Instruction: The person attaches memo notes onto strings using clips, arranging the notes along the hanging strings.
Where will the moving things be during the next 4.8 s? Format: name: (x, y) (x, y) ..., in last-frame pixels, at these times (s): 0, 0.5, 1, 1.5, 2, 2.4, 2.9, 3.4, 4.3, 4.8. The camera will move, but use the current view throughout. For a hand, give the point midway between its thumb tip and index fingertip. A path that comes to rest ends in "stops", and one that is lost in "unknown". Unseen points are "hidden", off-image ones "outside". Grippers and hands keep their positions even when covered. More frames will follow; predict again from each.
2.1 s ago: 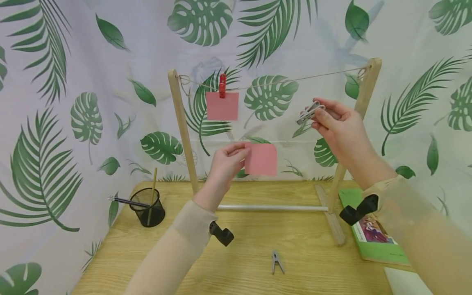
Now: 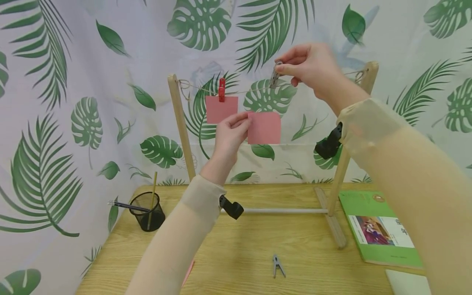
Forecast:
pink memo note: (264, 128) (264, 123) (264, 121) (265, 120) (267, 118) (268, 119) (268, 118) (267, 115) (267, 113) (267, 111)
gray clothespin: (276, 75) (270, 79) (269, 88) (267, 93) (267, 95) (268, 95) (267, 95) (267, 91) stops
left hand: (257, 119) (257, 115) (258, 112) (258, 110) (260, 109) (261, 109) (260, 109) (260, 109) (261, 113) (260, 114)
right hand: (279, 74) (274, 79) (273, 89) (271, 92) (270, 93) (271, 93) (270, 93) (270, 90) (271, 86) (273, 84)

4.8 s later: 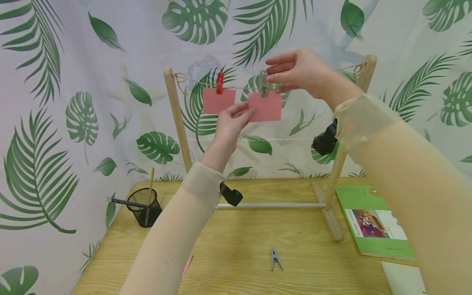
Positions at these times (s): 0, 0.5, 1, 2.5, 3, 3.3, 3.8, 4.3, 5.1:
left hand: (258, 109) (257, 110) (257, 118) (235, 155) (226, 179) (221, 188) (210, 201) (198, 213) (184, 229)
right hand: (271, 78) (273, 76) (277, 72) (296, 128) (293, 161) (291, 178) (289, 196) (286, 213) (284, 229)

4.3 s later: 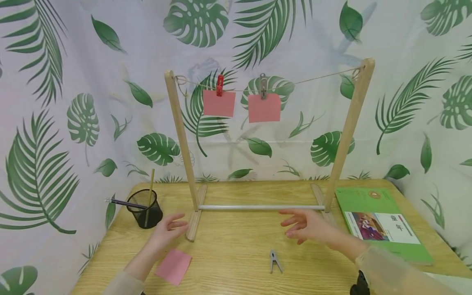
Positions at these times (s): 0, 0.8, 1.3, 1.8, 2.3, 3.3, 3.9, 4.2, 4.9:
pink memo note: (174, 267) (174, 267) (178, 265) (181, 268) (183, 269) (181, 273) (183, 272) (185, 271) (190, 265)
gray clothespin: (274, 261) (274, 261) (274, 261) (275, 260) (275, 260) (273, 260) (274, 261) (277, 257) (282, 244)
left hand: (198, 214) (183, 230) (184, 237) (184, 242) (186, 242) (189, 246) (189, 249) (188, 246) (190, 241)
right hand: (286, 215) (284, 231) (282, 240) (280, 246) (279, 247) (279, 247) (281, 245) (284, 240) (288, 229)

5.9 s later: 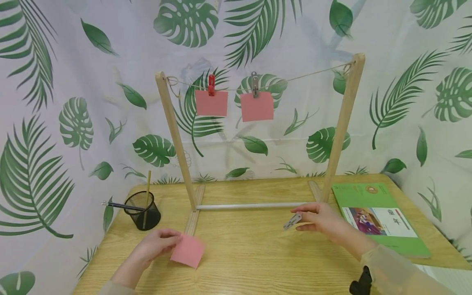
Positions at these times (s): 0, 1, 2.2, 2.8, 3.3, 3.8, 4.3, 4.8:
pink memo note: (188, 251) (207, 237) (235, 220) (248, 202) (261, 187) (274, 175) (282, 160) (289, 143)
gray clothespin: (293, 221) (305, 212) (310, 197) (316, 181) (324, 161) (337, 130) (340, 103) (342, 82)
left hand: (195, 230) (212, 218) (236, 201) (246, 187) (257, 173) (269, 161) (275, 148) (281, 133)
right hand: (295, 207) (305, 196) (308, 188) (319, 172) (328, 155) (338, 125) (343, 100) (346, 81)

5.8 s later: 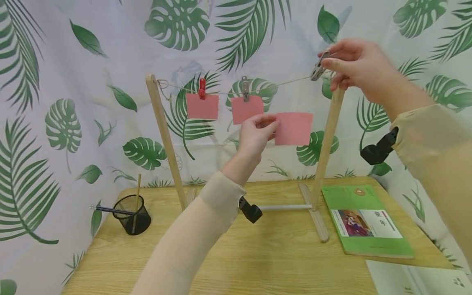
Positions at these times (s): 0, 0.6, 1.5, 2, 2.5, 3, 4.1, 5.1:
pink memo note: (294, 129) (298, 126) (299, 121) (300, 119) (300, 118) (302, 115) (301, 112) (302, 112)
gray clothespin: (320, 67) (310, 69) (302, 70) (302, 78) (302, 85) stops
left hand: (283, 122) (287, 120) (287, 116) (288, 114) (289, 114) (291, 111) (289, 107) (289, 106)
right hand: (322, 69) (312, 71) (303, 71) (300, 78) (300, 84) stops

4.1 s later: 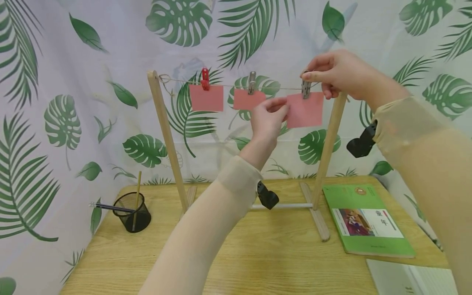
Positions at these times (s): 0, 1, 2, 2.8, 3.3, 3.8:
pink memo note: (305, 110) (305, 110) (300, 102) (303, 98) stops
gray clothespin: (306, 85) (305, 85) (302, 78) stops
left hand: (292, 105) (292, 104) (293, 108) (291, 110) (288, 115) (276, 132)
right hand: (303, 84) (304, 83) (303, 77) (301, 75) (308, 68) (324, 72)

